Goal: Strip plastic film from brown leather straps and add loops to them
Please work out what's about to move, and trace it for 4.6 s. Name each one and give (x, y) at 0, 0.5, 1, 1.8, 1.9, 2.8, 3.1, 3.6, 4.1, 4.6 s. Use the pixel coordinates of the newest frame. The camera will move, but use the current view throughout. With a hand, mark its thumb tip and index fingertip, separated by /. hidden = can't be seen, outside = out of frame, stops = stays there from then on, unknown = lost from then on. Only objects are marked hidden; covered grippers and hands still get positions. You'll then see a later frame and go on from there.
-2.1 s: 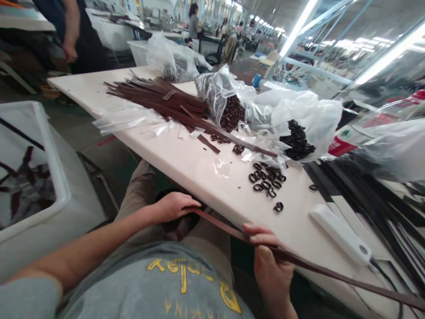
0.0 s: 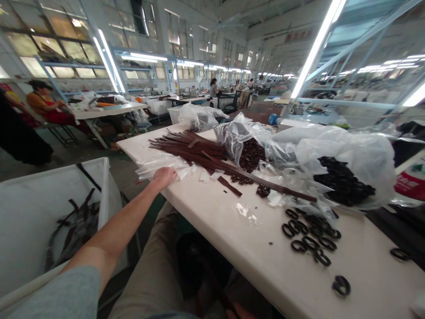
brown leather strap: hidden hidden (218, 290) (212, 279) (211, 281) (212, 255) (212, 268) (223, 260) (221, 260) (209, 288)
clear plastic film sleeve: (159, 171) (159, 171) (183, 198) (164, 240) (163, 238) (165, 255) (167, 255) (185, 246) (178, 250) (183, 243)
left hand: (177, 175)/(176, 178) (178, 179)/(178, 181) (188, 193)/(190, 200) (174, 233)/(172, 238) (174, 232)/(171, 236) (189, 247)/(187, 252) (192, 252)/(190, 260) (190, 249)/(199, 254) (193, 251)/(193, 258) (186, 238)/(187, 243)

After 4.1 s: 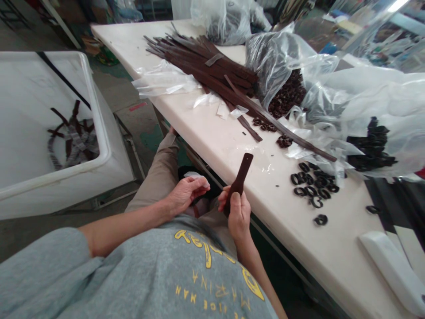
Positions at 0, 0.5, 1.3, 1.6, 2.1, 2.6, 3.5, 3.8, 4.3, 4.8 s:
brown leather strap: (234, 191) (217, 206) (216, 201) (214, 193) (212, 188) (210, 189) (218, 189) stops
clear plastic film sleeve: (193, 176) (197, 172) (190, 162) (188, 138) (196, 151) (210, 167) (215, 175) (215, 175) (217, 182) (220, 185)
left hand: (208, 180)/(206, 184) (200, 168)/(200, 172) (205, 179)/(205, 180) (212, 180)/(216, 174) (211, 172)/(214, 173) (215, 168)/(219, 173) (220, 172)/(221, 175) (220, 170)/(221, 172) (216, 167)/(216, 171) (218, 171)/(217, 172)
right hand: (235, 192)/(225, 191) (215, 214)/(213, 225) (219, 211)/(216, 222) (216, 203)/(213, 214) (216, 199)/(211, 209) (218, 200)/(213, 210) (218, 197)/(214, 207) stops

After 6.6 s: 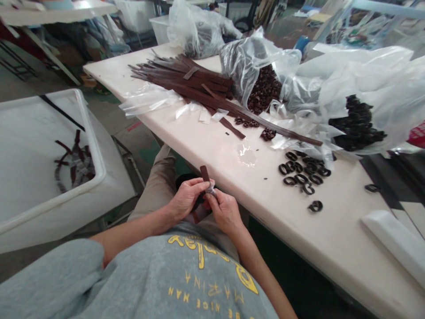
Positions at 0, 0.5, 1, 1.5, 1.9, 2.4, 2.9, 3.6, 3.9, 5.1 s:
brown leather strap: (209, 191) (216, 201) (217, 208) (209, 210) (214, 211) (220, 209) (220, 206) (225, 211) (232, 213) (279, 207)
clear plastic film sleeve: (211, 189) (215, 199) (217, 206) (213, 211) (221, 217) (227, 217) hidden hidden hidden hidden
left hand: (211, 184)/(213, 184) (215, 188)/(216, 189) (211, 190)/(213, 189) (210, 202)/(213, 190) (207, 196)/(209, 187) (208, 193)/(208, 183) (219, 202)/(219, 193) (222, 214)/(225, 208) (226, 212)/(227, 213) (255, 135)/(260, 136)
right hand: (207, 193)/(204, 201) (217, 210)/(216, 223) (219, 217)/(218, 231) (212, 212)/(213, 227) (220, 220)/(226, 238) (228, 221)/(225, 223) (217, 209)/(215, 205) (227, 216)/(227, 217) (234, 215)/(232, 220) (273, 202)/(270, 207)

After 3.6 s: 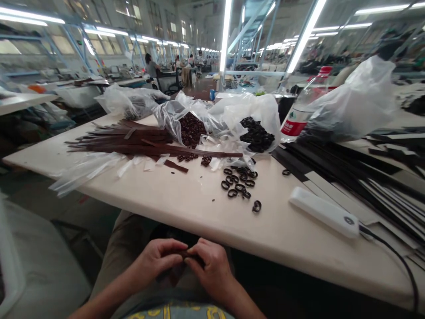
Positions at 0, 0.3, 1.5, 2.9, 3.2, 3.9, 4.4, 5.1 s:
brown leather strap: (185, 254) (193, 253) (225, 224) (182, 233) (184, 236) (183, 240) (175, 241) (174, 249)
small brown loop: hidden hidden (197, 162) (172, 225) (175, 229) (173, 236) (176, 240) (179, 250)
left hand: (182, 260)/(186, 250) (187, 255)/(190, 254) (195, 166)/(199, 165) (173, 220)/(177, 219) (177, 223)/(180, 224) (170, 232)/(175, 229) (171, 242)/(176, 237) (170, 252)/(174, 243)
right hand: (188, 259)/(188, 261) (193, 255)/(193, 261) (218, 222)/(219, 227) (184, 238)/(184, 241) (185, 240)/(186, 244) (179, 245)/(179, 241) (177, 245)/(180, 255) (177, 257)/(178, 265)

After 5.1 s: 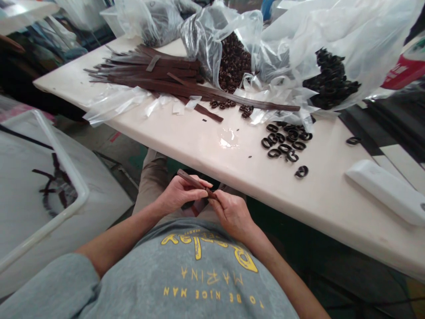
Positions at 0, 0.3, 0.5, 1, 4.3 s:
clear plastic film sleeve: hidden hidden (213, 197) (205, 192) hidden
small brown loop: (211, 194) (211, 193) (204, 192) (193, 185) hidden
left hand: (208, 194)/(210, 188) (209, 197)/(211, 191) (203, 190)/(205, 187) (193, 184)/(196, 180) (176, 169)/(181, 151)
right hand: (210, 199)/(209, 205) (206, 198)/(203, 199) (208, 202)/(212, 203) (208, 202)/(207, 194) (207, 215)/(201, 212)

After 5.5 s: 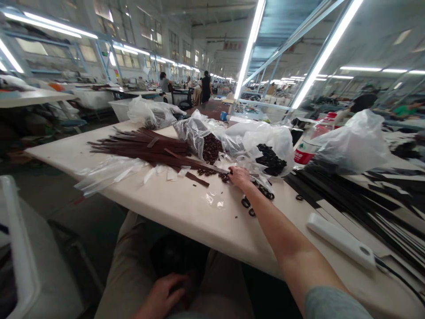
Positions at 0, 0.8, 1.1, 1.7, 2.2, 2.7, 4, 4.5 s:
brown leather strap: (203, 166) (199, 162) (197, 159) (179, 189) (189, 249) (194, 270) (196, 277) (202, 283)
left hand: (185, 291)/(191, 281) (187, 292)/(193, 283) (185, 277)/(190, 271) (195, 183)/(201, 181) (177, 222)/(190, 219) (169, 258)/(170, 250) (190, 279)/(186, 285) (191, 289)/(193, 282)
right hand: (227, 174)/(229, 171) (223, 172)/(224, 169) (228, 167)/(228, 165) (221, 219)/(216, 206) (208, 269)/(202, 260) (211, 281)/(217, 295) (195, 288)/(194, 285) (199, 290)/(199, 297)

